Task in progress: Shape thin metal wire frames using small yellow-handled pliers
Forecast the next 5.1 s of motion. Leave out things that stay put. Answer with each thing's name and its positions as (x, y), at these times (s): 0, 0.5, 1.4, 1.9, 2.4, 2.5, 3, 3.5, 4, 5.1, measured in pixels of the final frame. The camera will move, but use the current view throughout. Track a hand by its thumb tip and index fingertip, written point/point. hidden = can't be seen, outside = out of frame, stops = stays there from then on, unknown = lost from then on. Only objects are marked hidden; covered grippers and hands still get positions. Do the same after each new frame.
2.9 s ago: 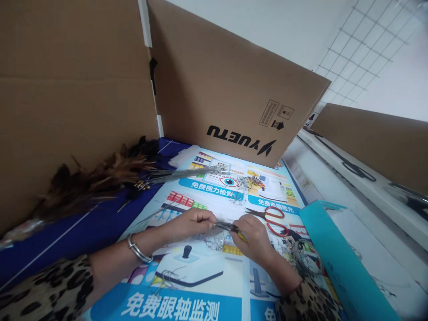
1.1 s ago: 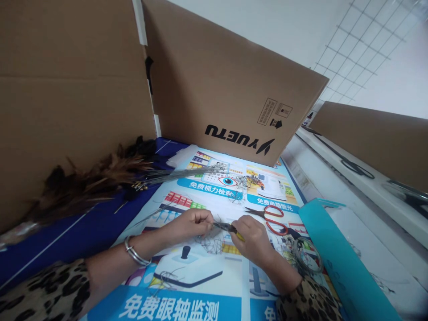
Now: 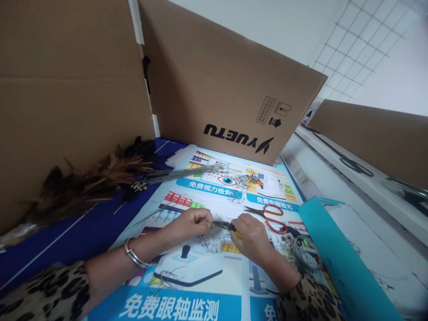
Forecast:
left hand: (211, 227)/(209, 229) (210, 218)/(210, 221) (208, 222)/(207, 226) (207, 223)/(207, 227) (208, 222)/(207, 227) (207, 222)/(207, 227) (209, 215)/(208, 220) (211, 217)/(209, 224) stops

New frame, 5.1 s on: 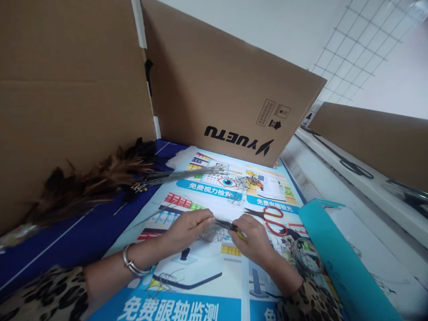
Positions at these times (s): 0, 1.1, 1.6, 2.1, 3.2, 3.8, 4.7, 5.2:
thin metal wire frame: (211, 230) (213, 231) (211, 232) (212, 232) (211, 234) (211, 234) (206, 236) (205, 239)
right hand: (233, 232)/(233, 229) (235, 233)/(235, 231) (233, 235)/(233, 231) (235, 234)/(234, 229) (231, 237)/(233, 240) (229, 237)/(231, 240) (228, 239)/(229, 242) (226, 240)/(227, 243)

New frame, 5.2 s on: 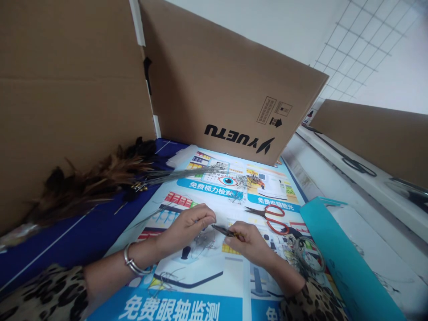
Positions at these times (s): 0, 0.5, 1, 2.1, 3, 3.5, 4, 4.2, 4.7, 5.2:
small yellow-handled pliers: (230, 234) (229, 235) (230, 231) (231, 233) (229, 232) (225, 241) (244, 228) (238, 230) (241, 229) (206, 228)
thin metal wire frame: (205, 238) (204, 239) (205, 236) (206, 234) (197, 211) (199, 211) (198, 210) (198, 208) (194, 197) (186, 188)
left hand: (214, 217)/(215, 225) (213, 217)/(215, 225) (212, 214)/(212, 222) (211, 212)/(214, 219) (201, 193)/(203, 199) (199, 195)/(201, 202) (198, 195)/(200, 200) (197, 194)/(200, 198) (190, 182)/(193, 187) (182, 173)/(187, 178)
right hand: (227, 239)/(228, 242) (226, 239)/(229, 245) (228, 237)/(229, 243) (227, 239)/(229, 241) (229, 238)/(230, 232) (228, 243)/(232, 241) (246, 230)/(249, 230) (241, 232)/(245, 232) (243, 230)/(246, 232) (206, 231)/(212, 228)

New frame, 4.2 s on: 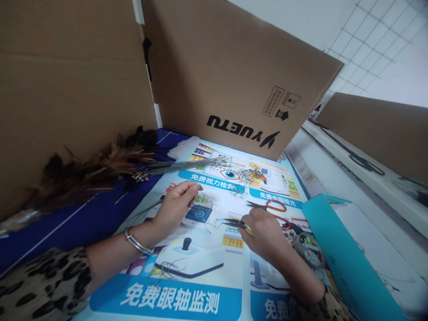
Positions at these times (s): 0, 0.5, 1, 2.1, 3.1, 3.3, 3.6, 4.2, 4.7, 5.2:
small yellow-handled pliers: (240, 224) (242, 223) (208, 220) (226, 221) (222, 225) (228, 223) (226, 224) (220, 229) (239, 209) (237, 208)
thin metal wire frame: (200, 201) (196, 189) (188, 180) (190, 183) (197, 193) (198, 193) (198, 194) (198, 197) (203, 199) (207, 219)
left hand: (199, 186)/(202, 191) (192, 174)/(195, 180) (184, 164)/(189, 170) (185, 166)/(190, 172) (194, 178)/(198, 185) (195, 179)/(199, 185) (195, 179)/(198, 186) (195, 180)/(199, 186) (201, 184)/(203, 192) (213, 200)/(214, 210)
right hand: (243, 226)/(246, 226) (245, 225)/(248, 226) (208, 223)/(214, 221) (229, 223)/(233, 223) (226, 226)/(229, 228) (231, 223)/(234, 225) (228, 226)/(232, 225) (223, 230)/(227, 229) (241, 211)/(242, 210) (243, 211)/(240, 205)

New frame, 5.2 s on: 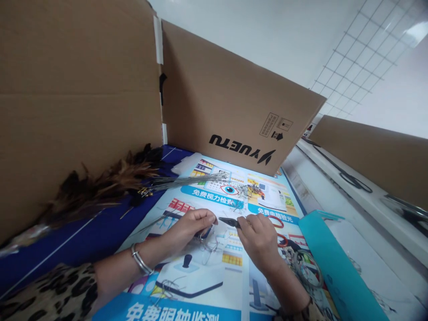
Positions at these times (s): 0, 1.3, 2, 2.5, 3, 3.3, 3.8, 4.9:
small yellow-handled pliers: (236, 224) (233, 226) (229, 229) (229, 228) (237, 224) (234, 233) (232, 237) (231, 236)
thin metal wire frame: (209, 235) (209, 234) (210, 239) (211, 240) (208, 233) (204, 225) stops
left hand: (215, 216)/(215, 226) (213, 214)/(216, 218) (216, 220)/(219, 224) (217, 221)/(220, 225) (213, 216)/(216, 219) (206, 207)/(210, 209) stops
right hand: (242, 227)/(239, 221) (231, 228)/(230, 231) (226, 232)/(227, 237) (226, 232)/(227, 236) (234, 228)/(234, 234) (232, 235)/(231, 236) (231, 240)/(229, 237) (230, 239)/(229, 237)

